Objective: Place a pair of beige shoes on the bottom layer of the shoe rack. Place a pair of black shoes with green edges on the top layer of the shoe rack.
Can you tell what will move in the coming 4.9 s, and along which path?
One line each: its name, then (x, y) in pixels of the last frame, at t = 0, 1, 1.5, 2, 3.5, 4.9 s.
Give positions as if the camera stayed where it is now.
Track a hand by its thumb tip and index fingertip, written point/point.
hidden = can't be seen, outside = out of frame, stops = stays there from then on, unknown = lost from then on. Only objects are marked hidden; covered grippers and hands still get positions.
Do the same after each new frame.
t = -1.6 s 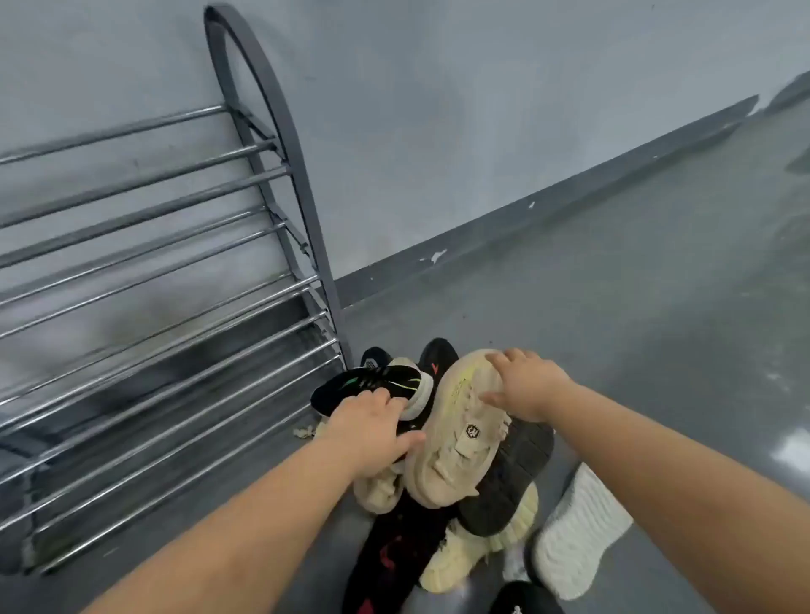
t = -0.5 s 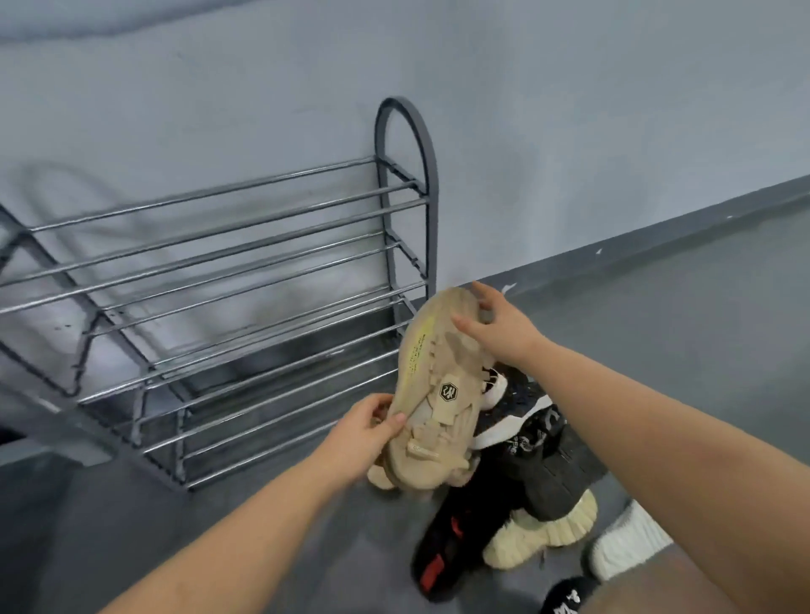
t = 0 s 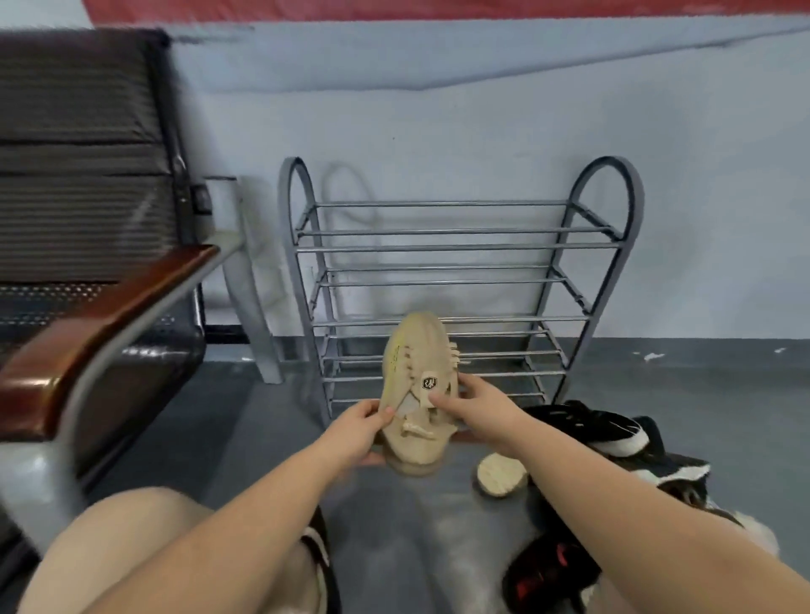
beige sneaker: (419, 390) (342, 478) (338, 478) stops
black sneaker with green stripes: (589, 428) (589, 428) (589, 428) (589, 428) (577, 421) (392, 461)
left hand: (394, 407)/(399, 409) (324, 475)/(333, 492) (343, 479)/(331, 460) (442, 505)/(433, 461) (594, 435)/(579, 422) (396, 483)/(398, 475)
right hand: (424, 396)/(436, 381) (349, 474)/(349, 471) (369, 477)/(381, 447) (474, 513)/(473, 461) (617, 415)/(632, 426) (411, 484)/(415, 494)

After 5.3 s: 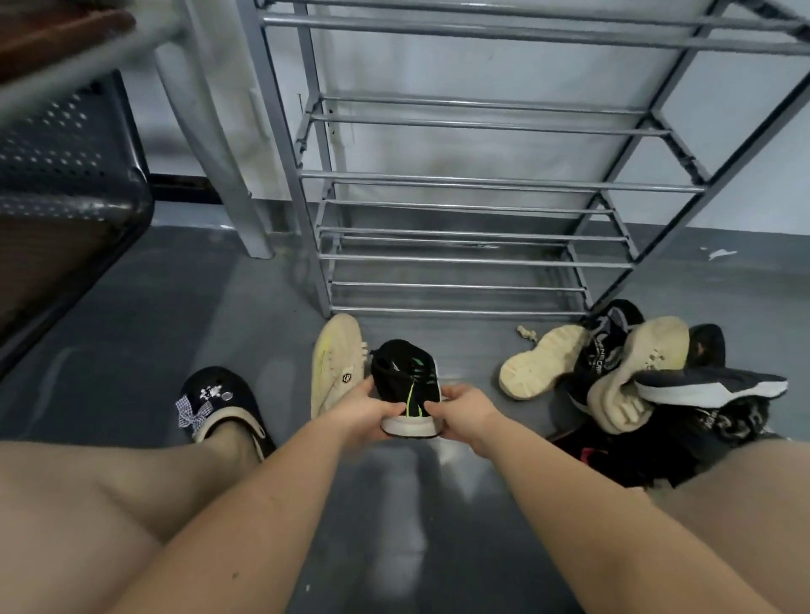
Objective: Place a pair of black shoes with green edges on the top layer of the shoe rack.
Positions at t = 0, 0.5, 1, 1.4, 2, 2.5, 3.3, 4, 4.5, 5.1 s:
black sneaker with green stripes: (406, 386) (395, 373) (397, 385) stops
black sneaker with green stripes: (710, 386) (710, 386) (710, 386) (710, 386) (710, 386) (717, 390) (660, 356) (488, 415) (488, 418) (454, 385)
left hand: (407, 410)/(400, 378) (394, 397)/(392, 379) (388, 407)/(381, 359) (473, 413)/(476, 358) (627, 424)/(625, 369) (678, 412)/(665, 365) (622, 343)/(616, 314) (432, 391)/(434, 403) (450, 364)/(449, 372) (381, 356)/(395, 375)
right hand: (423, 408)/(427, 396) (412, 403)/(413, 394) (439, 426)/(440, 370) (535, 446)/(535, 380) (707, 434)/(725, 386) (689, 392)/(704, 359) (640, 336)/(653, 328) (474, 390)/(494, 384) (463, 374)/(488, 382) (525, 337)/(540, 345)

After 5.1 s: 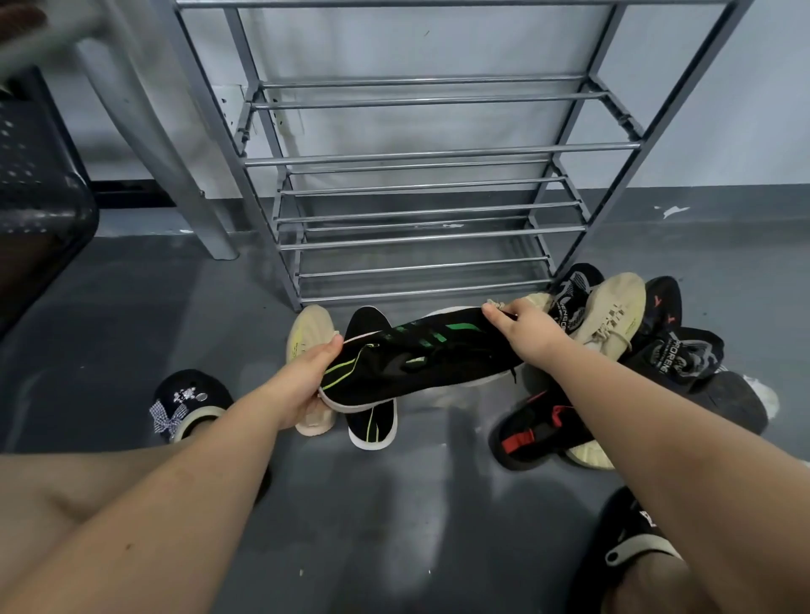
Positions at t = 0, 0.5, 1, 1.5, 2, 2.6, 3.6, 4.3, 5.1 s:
black sneaker with green stripes: (371, 392) (371, 392) (371, 392) (371, 371) (371, 370) (402, 353) (573, 224) outside outside
black sneaker with green stripes: (421, 358) (425, 382) (318, 373) (321, 383) (323, 383) (343, 366) (437, 214) outside outside
left hand: (345, 337)/(360, 354) (388, 367)/(387, 383) (296, 367)/(307, 403) (296, 380)/(306, 417) (293, 384)/(306, 418) (315, 359)/(320, 389) (381, 178)/(400, 245) outside outside
right hand: (483, 303)/(501, 310) (475, 300)/(495, 298) (387, 354)/(416, 345) (367, 386)/(394, 399) (354, 400)/(373, 412) (403, 370)/(416, 381) (593, 242)/(577, 270) outside outside

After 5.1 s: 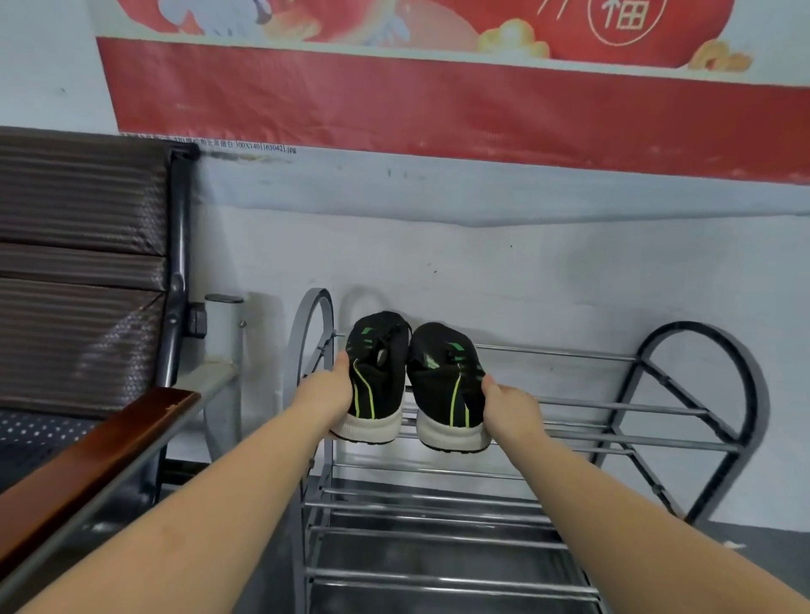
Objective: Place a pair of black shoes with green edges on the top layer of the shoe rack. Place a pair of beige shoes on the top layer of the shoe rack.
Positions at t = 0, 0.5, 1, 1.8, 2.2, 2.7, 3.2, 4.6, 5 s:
left hand: (334, 356)/(335, 377) (350, 360)/(341, 406) (461, 555)/(430, 455) outside outside outside outside outside outside
right hand: (493, 377)/(484, 410) (474, 377)/(480, 406) (491, 544)/(500, 470) outside outside outside outside outside outside

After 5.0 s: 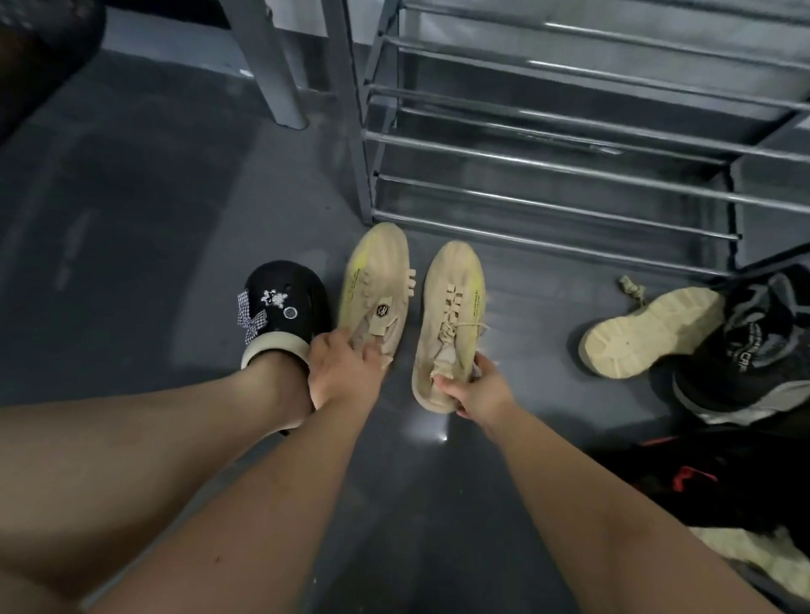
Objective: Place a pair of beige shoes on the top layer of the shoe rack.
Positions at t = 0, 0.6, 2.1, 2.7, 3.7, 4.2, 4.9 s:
beige sneaker: (376, 297) (384, 313) (765, 313) hidden hidden hidden hidden
beige sneaker: (449, 327) (454, 325) outside hidden hidden hidden hidden
left hand: (365, 339)/(345, 332) (390, 355)/(363, 349) (750, 416)/(704, 325) unknown
right hand: (431, 377)/(453, 353) (447, 368)/(466, 358) outside unknown

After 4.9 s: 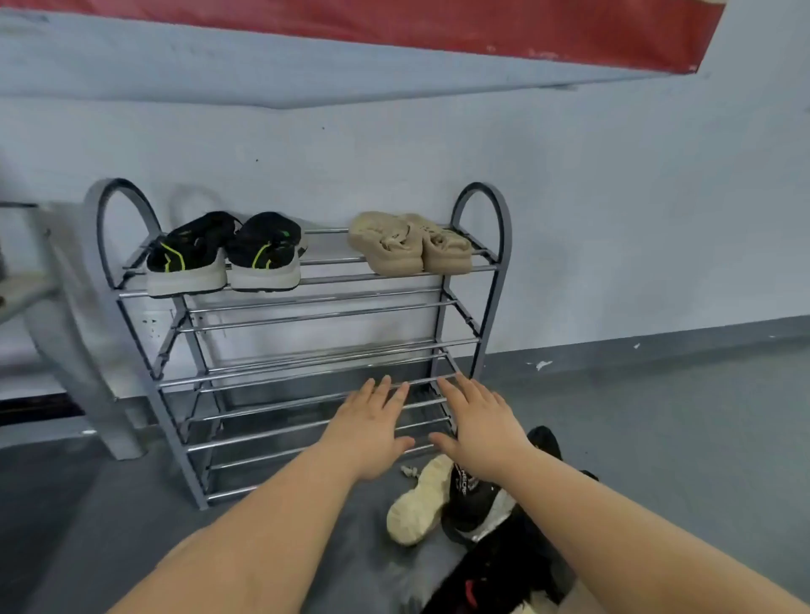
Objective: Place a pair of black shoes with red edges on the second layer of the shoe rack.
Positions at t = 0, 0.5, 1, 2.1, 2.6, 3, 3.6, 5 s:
black sneaker with grey pattern: (554, 522) (554, 522) (554, 522) (530, 463) (410, 478) (311, 527) (192, 555) (248, 567)
left hand: (415, 430)/(408, 373) (426, 451)/(431, 393) (452, 486)/(447, 444) (506, 517)/(504, 500) (388, 494)/(392, 501) (298, 563)/(306, 568) (182, 609)/(195, 604) (468, 586)/(456, 576)
right hand: (427, 428)/(438, 369) (478, 451)/(487, 396) (499, 474)/(509, 440) (502, 483)/(546, 465) (387, 484)/(405, 467) (305, 553)/(322, 528) (194, 593)/(208, 573) (519, 560)/(530, 513)

